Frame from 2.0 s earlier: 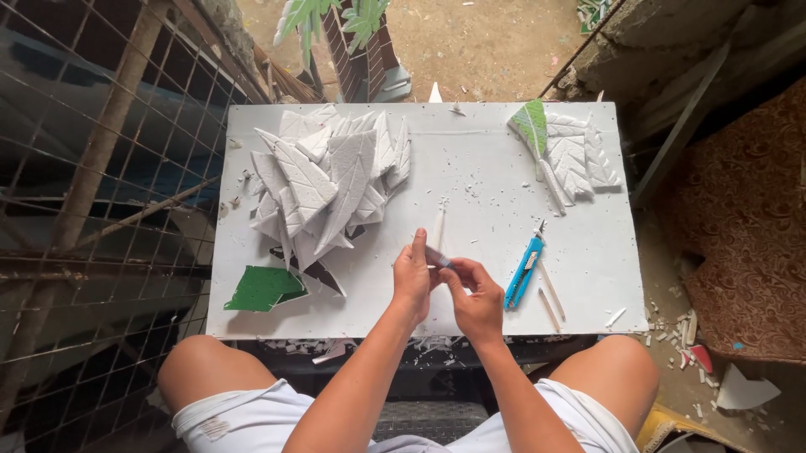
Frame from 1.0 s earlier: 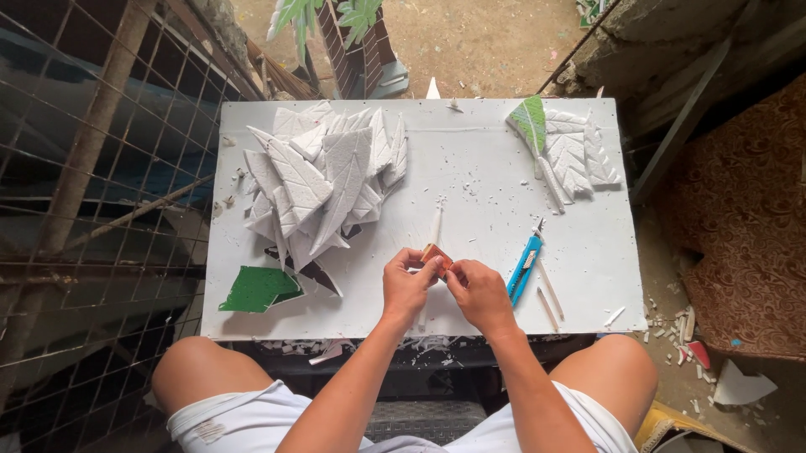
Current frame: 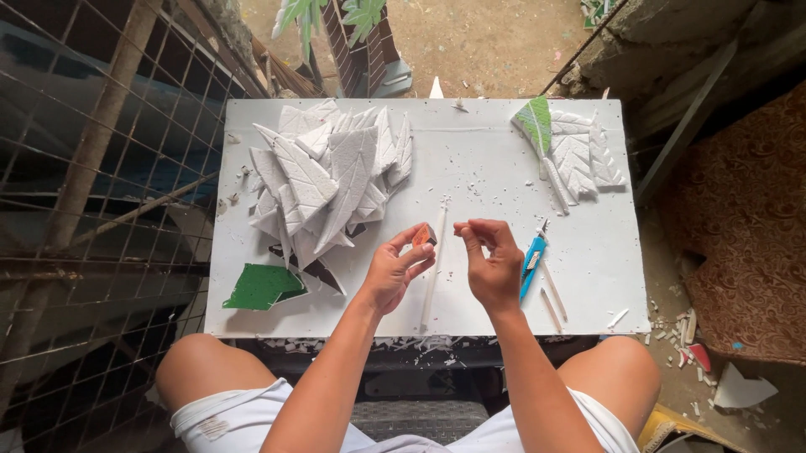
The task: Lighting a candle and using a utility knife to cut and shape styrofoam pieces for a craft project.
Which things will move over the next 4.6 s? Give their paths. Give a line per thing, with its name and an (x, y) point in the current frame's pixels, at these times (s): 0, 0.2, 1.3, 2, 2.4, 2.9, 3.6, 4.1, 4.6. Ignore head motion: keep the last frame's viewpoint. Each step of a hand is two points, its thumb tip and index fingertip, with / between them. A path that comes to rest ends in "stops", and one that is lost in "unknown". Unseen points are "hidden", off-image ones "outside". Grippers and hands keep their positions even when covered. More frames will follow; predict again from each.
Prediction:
wooden matchstick: (456, 228) (459, 230) (459, 222) (466, 208) (471, 208) (470, 209) (471, 209) (474, 208) (516, 224)
thin white candle: (433, 268) (433, 268) (433, 268) (432, 258) (435, 254) (433, 255) (437, 258) (440, 277) (339, 316)
left hand: (434, 246)/(426, 223) (434, 250)/(420, 220) (430, 257)/(409, 222) (430, 273)/(419, 278) (425, 273)/(416, 276) (423, 272)/(416, 274) (430, 273)/(421, 276) (434, 282)/(428, 281) (373, 305)/(364, 297)
right hand: (465, 230)/(467, 222) (462, 237)/(463, 232) (472, 225)/(473, 221) (477, 213)/(482, 210) (483, 213)/(485, 211) (480, 213)/(483, 210) (482, 213)/(484, 209) (484, 210)/(481, 210) (530, 224)/(533, 216)

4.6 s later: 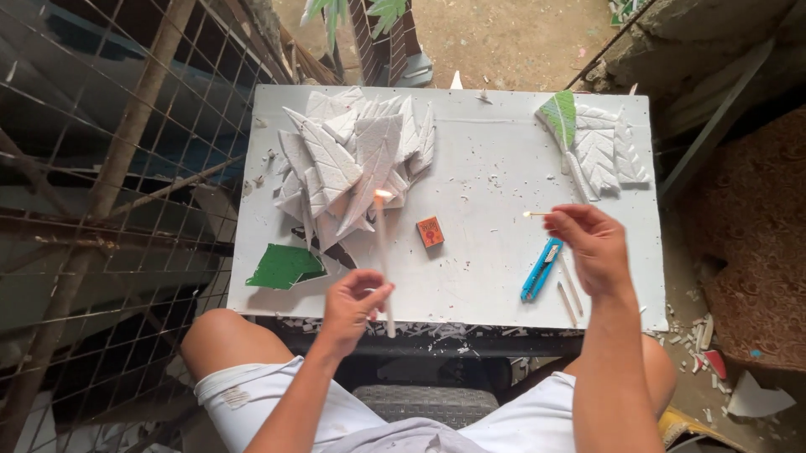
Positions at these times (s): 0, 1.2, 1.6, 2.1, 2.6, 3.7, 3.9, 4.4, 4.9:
wooden matchstick: (538, 214) (278, 243) (260, 223) (262, 219) (262, 218) (264, 224) (267, 229) (274, 241) (279, 244)
thin white candle: (384, 268) (221, 172) (211, 168) (208, 166) (209, 165) (212, 164) (217, 163) (223, 166) (228, 164)
left hand: (392, 287)/(384, 279) (242, 188)/(234, 179) (230, 184)/(223, 175) (230, 185)/(221, 176) (232, 183)/(222, 177) (233, 178)/(222, 171) (236, 176)/(228, 169) (241, 176)/(236, 171) (243, 175)/(240, 171)
right hand: (552, 214)/(555, 206) (277, 251)/(285, 247) (266, 228)/(269, 228) (269, 223)/(272, 226) (269, 221)/(272, 227) (273, 226)/(272, 232) (275, 231)/(274, 238) (284, 245)/(282, 252) (289, 248)/(288, 255)

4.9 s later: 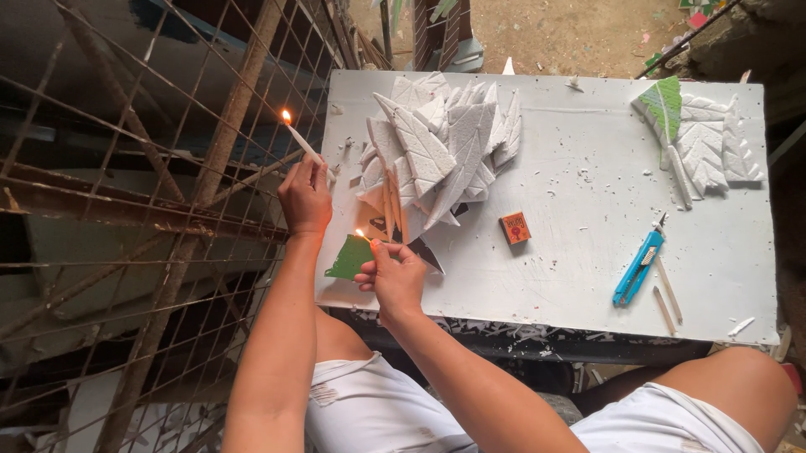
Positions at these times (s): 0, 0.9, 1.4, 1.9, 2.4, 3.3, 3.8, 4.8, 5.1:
wooden matchstick: (365, 238) (371, 238) (374, 239) (655, 240) (674, 276) hidden hidden hidden hidden
left hand: (325, 164)/(322, 160) (328, 168)/(322, 164) (325, 179)/(309, 163) (350, 239)/(349, 224) (513, 278)/(498, 287) (513, 273)/(499, 279) stops
right hand: (376, 242)/(373, 249) (381, 241)/(379, 248) (386, 243)/(383, 250) (674, 245)/(672, 247) (695, 283)/(689, 284) outside (782, 233)/(768, 244) (657, 186)/(665, 172) (509, 232)/(513, 205)

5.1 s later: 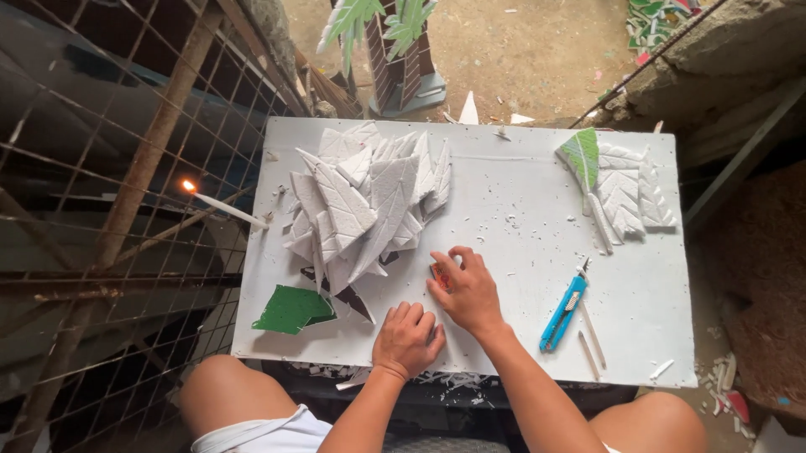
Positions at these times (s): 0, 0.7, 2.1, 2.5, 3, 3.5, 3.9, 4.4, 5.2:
small orange matchbox: (440, 273) (542, 301) (574, 280) stops
blue utility knife: (564, 311) (578, 282) (593, 282) stops
curved white styrofoam leaf: (340, 203) (340, 203) (340, 203) (340, 203) (336, 190) (370, 179) (504, 232) (482, 260) (474, 255)
broad white styrofoam leaf: (389, 206) (389, 206) (389, 206) (389, 206) (390, 180) (413, 174) (534, 242) (521, 233) (520, 235)
left hand: (438, 324)/(424, 330) (437, 325)/(423, 330) (437, 326)/(423, 329) (431, 329)/(420, 334) (419, 334)/(423, 330) (424, 334)/(421, 332) (437, 325)/(424, 329) stops
right hand: (431, 281)/(434, 255) (537, 306)/(540, 290) (498, 243)/(507, 220) (343, 220)/(386, 159) (322, 211)/(363, 150) (353, 205)/(401, 153) (494, 261)/(520, 206) (483, 288)/(492, 252) (502, 237)/(513, 201)

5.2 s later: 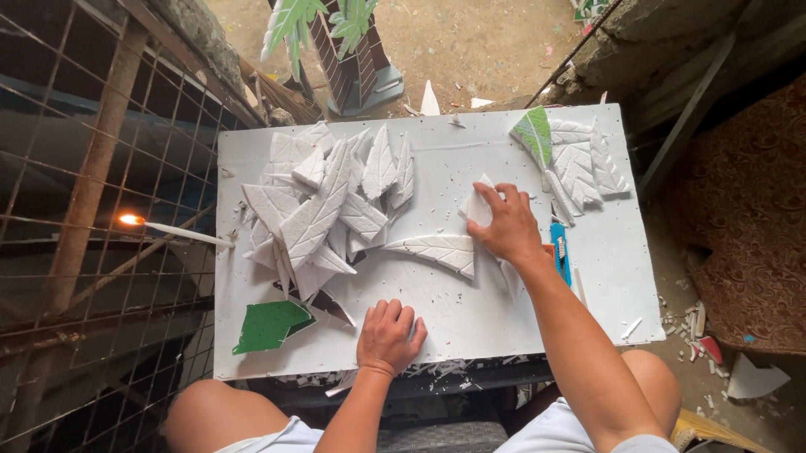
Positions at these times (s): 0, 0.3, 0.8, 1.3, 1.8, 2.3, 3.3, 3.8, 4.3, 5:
broad white styrofoam leaf: (487, 220) (484, 189) (480, 176) (494, 195) (483, 198) (479, 195) stops
pile of white styrofoam leaves: (321, 211) (321, 211) (321, 211) (321, 211) (321, 211) (321, 211) (322, 213) (324, 222) (335, 220) (335, 220)
right hand: (471, 223)/(477, 187) (479, 210)/(467, 163) (476, 161)/(489, 118) (503, 214)/(523, 202) (491, 218)/(509, 199) (489, 211)/(503, 204) (256, 256)/(230, 183) (289, 234)/(287, 192) (314, 137)/(289, 121) (299, 169)/(298, 150)

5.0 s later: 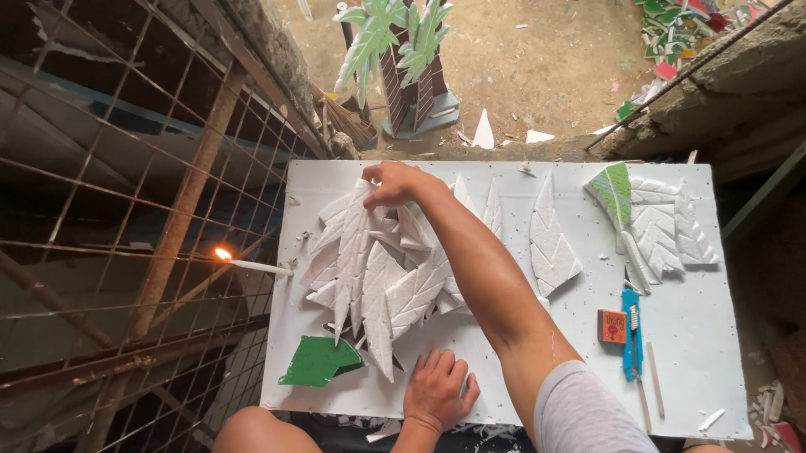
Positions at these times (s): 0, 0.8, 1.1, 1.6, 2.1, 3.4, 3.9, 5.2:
broad white styrofoam leaf: (550, 248) (550, 248) (550, 248) (550, 248) (550, 248) (575, 249) (575, 267) (575, 267)
long white styrofoam leaf: (353, 245) (377, 209) (535, 153) (543, 244) (526, 252) (526, 261) stops
pile of white styrofoam leaves: (393, 260) (393, 260) (393, 260) (393, 260) (393, 260) (391, 260) (390, 260) (399, 276)
left hand: (470, 374)/(457, 378) (472, 372)/(457, 374) (472, 373)/(457, 377) (471, 378)/(457, 380) (492, 275)/(508, 246) (475, 272)/(462, 233) (438, 311)/(372, 244) (434, 335)/(383, 249)
right hand: (368, 207)/(366, 185) (423, 165)/(410, 154) (589, 210)/(590, 197) (541, 290)/(558, 267) (531, 303)/(544, 283) (538, 276)/(550, 253) (418, 257)/(463, 212) (437, 266)/(471, 219)

